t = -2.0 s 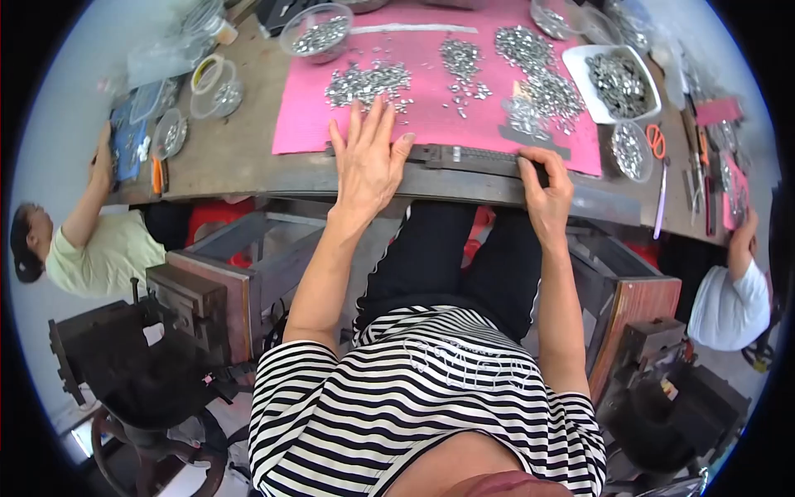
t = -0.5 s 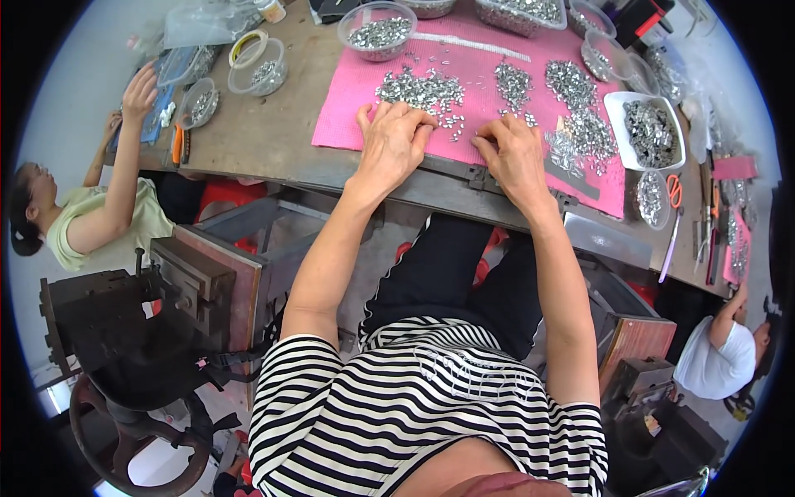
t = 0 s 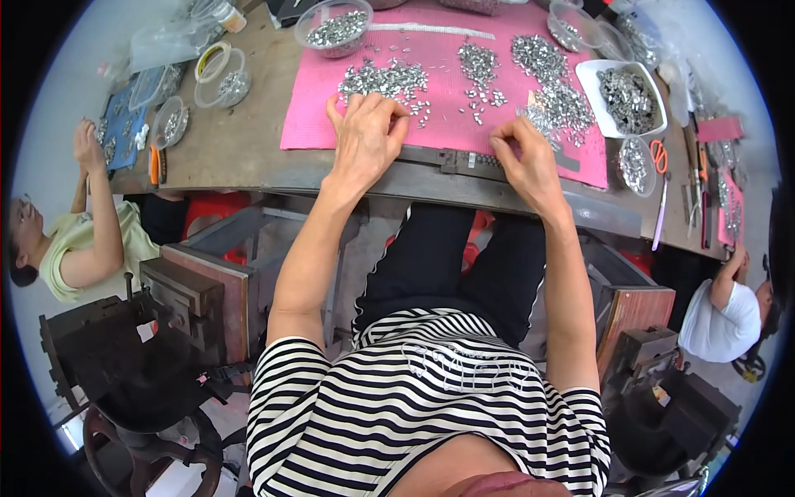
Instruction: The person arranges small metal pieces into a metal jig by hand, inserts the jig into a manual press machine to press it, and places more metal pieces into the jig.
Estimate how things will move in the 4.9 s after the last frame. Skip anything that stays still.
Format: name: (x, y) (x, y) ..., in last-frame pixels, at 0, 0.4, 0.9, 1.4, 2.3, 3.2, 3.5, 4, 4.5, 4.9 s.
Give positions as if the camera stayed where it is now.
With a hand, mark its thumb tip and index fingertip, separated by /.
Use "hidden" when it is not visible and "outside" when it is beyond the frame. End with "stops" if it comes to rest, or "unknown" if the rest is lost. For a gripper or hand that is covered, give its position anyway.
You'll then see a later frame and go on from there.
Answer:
left hand: (404, 120)/(402, 117) (480, 165)/(480, 157) (482, 163)/(486, 152) (400, 121)/(398, 116) (409, 121)/(408, 116) (408, 118)/(408, 115) (458, 149)/(458, 144) (489, 171)/(493, 162) (391, 122)/(391, 112) (412, 122)/(409, 115)
right hand: (493, 141)/(498, 136) (499, 167)/(505, 162) (504, 163)/(504, 155) (448, 124)/(444, 117) (469, 127)/(471, 122) (459, 132)/(461, 126) (509, 154)/(515, 150) (506, 171)/(511, 165) (494, 134)/(493, 128) (443, 115)/(439, 109)

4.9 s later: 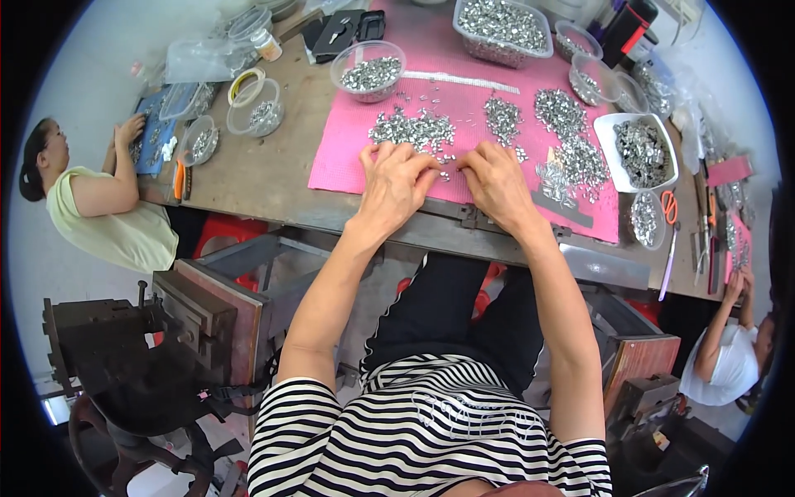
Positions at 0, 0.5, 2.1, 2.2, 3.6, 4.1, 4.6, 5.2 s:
dark slotted metal jig: (492, 224) (492, 224) (492, 224) (492, 224) (516, 232) stops
left hand: (435, 173)/(433, 167) (435, 171)/(433, 167) (431, 173)/(430, 168) (432, 173)/(432, 168) (469, 231)/(457, 215) (490, 185)/(488, 145) (475, 198)/(483, 178) (487, 173)/(486, 167)
right hand: (466, 168)/(462, 162) (462, 173)/(461, 166) (530, 229)/(532, 219) (531, 229)/(532, 219) (539, 244)/(556, 230) (532, 197)/(537, 170) (528, 200)/(521, 182) (509, 172)/(513, 168)

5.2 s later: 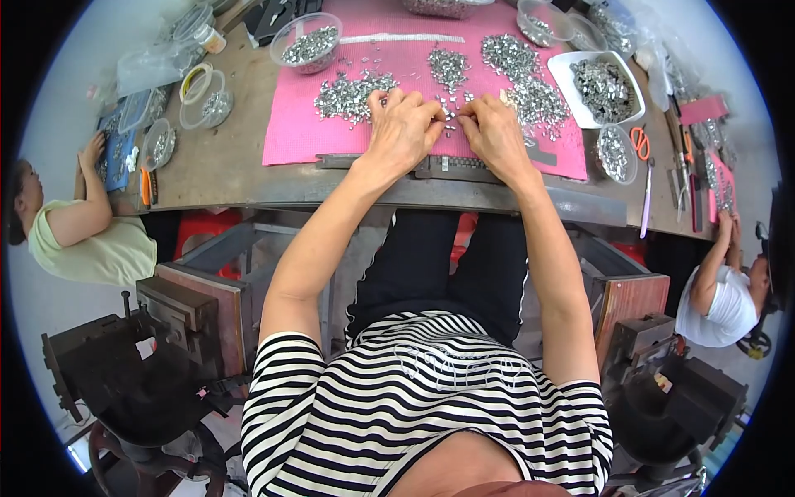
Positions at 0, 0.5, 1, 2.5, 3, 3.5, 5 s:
left hand: (439, 123)/(437, 117) (435, 120)/(435, 116) (449, 162)/(446, 155) (424, 126)/(423, 120) (455, 162)/(452, 156) (452, 157)/(449, 153) (437, 106)/(445, 98)
right hand: (462, 119)/(465, 115) (467, 158)/(467, 153) (452, 126)/(458, 121) (457, 131)/(459, 126) (474, 158)/(473, 152) (449, 126)/(452, 118) (459, 113)/(455, 106)

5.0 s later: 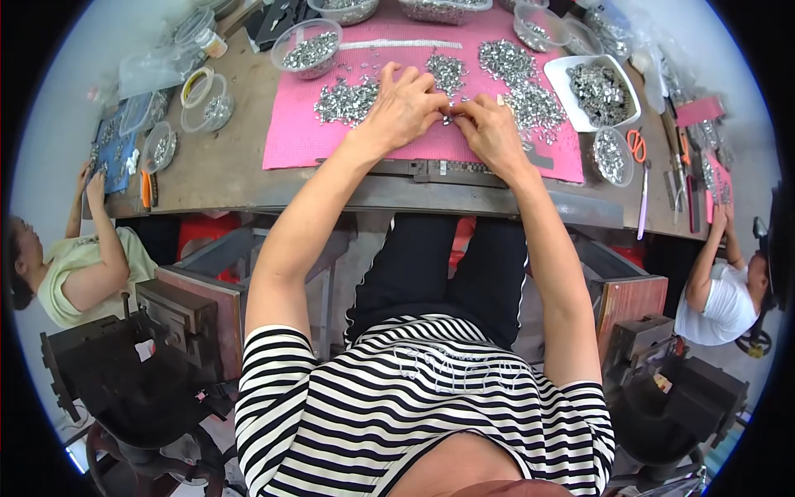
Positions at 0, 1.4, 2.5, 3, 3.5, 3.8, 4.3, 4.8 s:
left hand: (436, 111)/(444, 103) (470, 168)/(467, 159) (427, 147)/(432, 130) (429, 129)/(424, 122) (435, 121)/(432, 114) (434, 121)/(431, 115) (434, 121)/(432, 115) (457, 139)/(453, 133)
right hand: (458, 118)/(454, 112) (493, 162)/(493, 158) (486, 151)/(473, 134) (478, 121)/(478, 116) (471, 127)/(474, 123) (472, 123)/(474, 117) (467, 124)/(466, 117) (497, 143)/(496, 136)

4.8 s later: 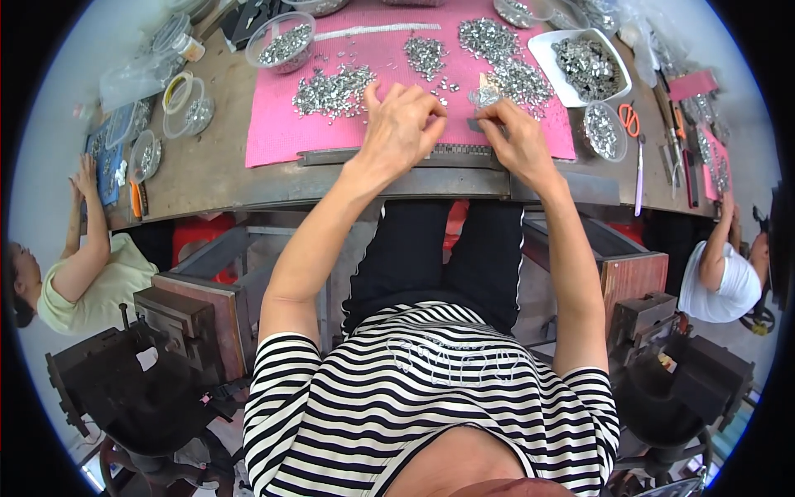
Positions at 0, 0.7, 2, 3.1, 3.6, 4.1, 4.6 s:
dark slotted metal jig: (455, 157) (455, 157) (455, 157) (473, 158) (452, 159) stops
long flat gray metal strip: (342, 157) (342, 157) (342, 157) (453, 154) hidden hidden hidden
left hand: (440, 121)/(436, 116) (468, 152)/(465, 143) (442, 145)/(436, 139) (454, 165)/(457, 137) (441, 141)/(442, 129) (437, 93)/(437, 87) (448, 116)/(445, 112)
right hand: (482, 123)/(481, 116) (471, 118)/(460, 109) (486, 147)/(488, 143) (510, 158)/(507, 148) (455, 115)/(460, 110) (488, 143)/(489, 141) (482, 155)/(484, 151)

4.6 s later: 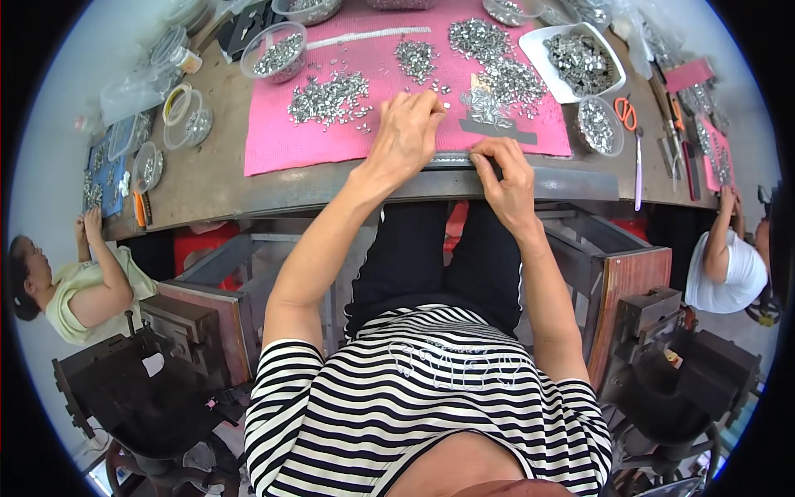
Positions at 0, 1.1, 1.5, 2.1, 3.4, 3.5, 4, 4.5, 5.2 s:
dark slotted metal jig: (443, 160) (465, 162) (450, 162) (444, 162) (465, 161) (452, 160) stops
left hand: (440, 118)/(437, 115) (461, 163)/(461, 156) (438, 111)/(438, 105) (432, 100)/(429, 94) (456, 164)/(452, 155) (457, 165)/(453, 151) (455, 168)/(455, 146) (472, 119)/(471, 112) (469, 121)/(467, 114)
right hand: (476, 155)/(478, 152) (492, 150)/(489, 145) (492, 149)/(489, 144) (505, 129)/(501, 120) (498, 144)/(501, 142) (483, 155)/(487, 152) (477, 156)/(479, 153) (494, 151)/(493, 142) (495, 150)/(493, 142)

